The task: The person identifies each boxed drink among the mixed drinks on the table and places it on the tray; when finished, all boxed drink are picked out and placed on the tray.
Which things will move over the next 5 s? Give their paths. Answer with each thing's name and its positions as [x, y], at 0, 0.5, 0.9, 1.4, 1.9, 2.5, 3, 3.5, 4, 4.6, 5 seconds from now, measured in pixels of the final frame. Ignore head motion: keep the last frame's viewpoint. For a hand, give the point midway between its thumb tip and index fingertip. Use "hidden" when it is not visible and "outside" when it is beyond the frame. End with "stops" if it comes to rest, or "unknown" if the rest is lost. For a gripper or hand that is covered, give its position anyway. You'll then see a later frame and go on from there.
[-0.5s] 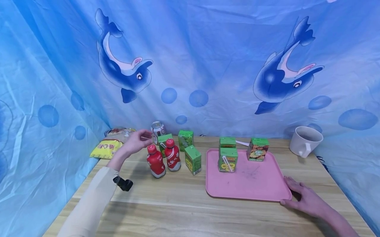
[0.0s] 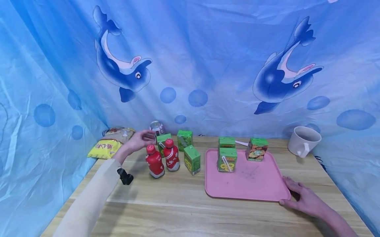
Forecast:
green chrysanthemum tea carton: [163, 142] [163, 142] [163, 142] [164, 143] [162, 140] [158, 134] [156, 127] [160, 122] [174, 121] [190, 120] [207, 123]
left hand: [151, 139] [156, 141] [157, 142] [157, 141] [154, 137] [148, 130] [146, 121] [150, 115] [164, 113] [182, 113] [198, 116]

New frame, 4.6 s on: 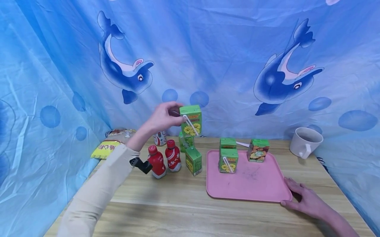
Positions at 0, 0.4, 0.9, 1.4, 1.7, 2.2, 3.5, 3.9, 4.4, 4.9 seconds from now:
green chrysanthemum tea carton: [191, 121] [207, 124] [225, 128] [241, 133] [249, 137] [257, 144] [264, 155] [264, 159] [264, 161] [263, 162]
left hand: [183, 114] [199, 117] [216, 121] [234, 126] [241, 131] [251, 139] [259, 149] [259, 152] [258, 156] [256, 157]

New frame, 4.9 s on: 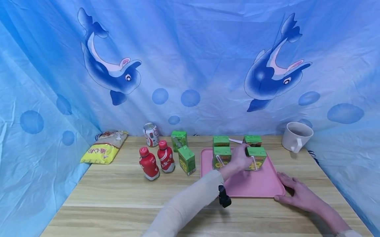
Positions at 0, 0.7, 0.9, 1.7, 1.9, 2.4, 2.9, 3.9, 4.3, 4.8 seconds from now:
left hand: [249, 154] [249, 151] [249, 151] [251, 153] [245, 149] [189, 125] [169, 120] [169, 134] [170, 135] [172, 136]

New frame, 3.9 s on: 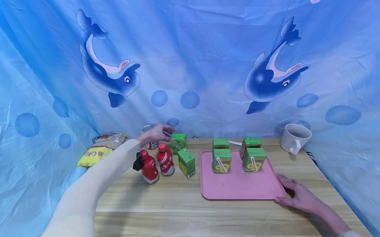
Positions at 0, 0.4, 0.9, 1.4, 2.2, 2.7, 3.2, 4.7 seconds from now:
green grape juice carton: [179, 143] [179, 143] [179, 143] [178, 142] [174, 132] [171, 125] [173, 121] [191, 133]
left hand: [168, 136] [170, 138] [171, 139] [171, 139] [166, 125] [163, 119] [164, 113] [183, 127]

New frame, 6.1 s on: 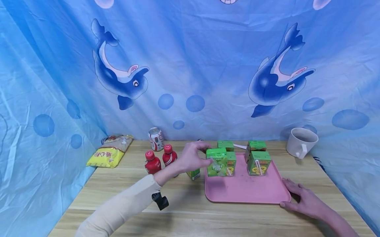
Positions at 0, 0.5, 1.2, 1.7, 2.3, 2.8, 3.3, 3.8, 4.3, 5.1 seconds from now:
green grape juice carton: [217, 162] [223, 172] [227, 177] stops
green chrysanthemum tea carton: [194, 174] [194, 174] [194, 174] [194, 174] [194, 174] [194, 174] [194, 174] [194, 174] [199, 168] [200, 167]
left hand: [210, 156] [217, 167] [221, 172] [223, 174] [222, 174] [223, 175] [200, 161] [193, 161] stops

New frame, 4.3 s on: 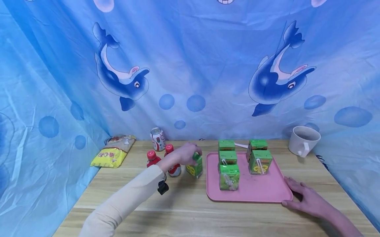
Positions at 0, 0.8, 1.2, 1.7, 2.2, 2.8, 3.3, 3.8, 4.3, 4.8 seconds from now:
green chrysanthemum tea carton: [195, 165] [196, 165] [198, 162] [200, 152] [203, 147] [214, 143] [224, 142] [234, 147] [252, 156] [257, 164]
left hand: [196, 162] [196, 161] [197, 157] [199, 147] [204, 140] [216, 134] [227, 133] [244, 139] [261, 149] [267, 160]

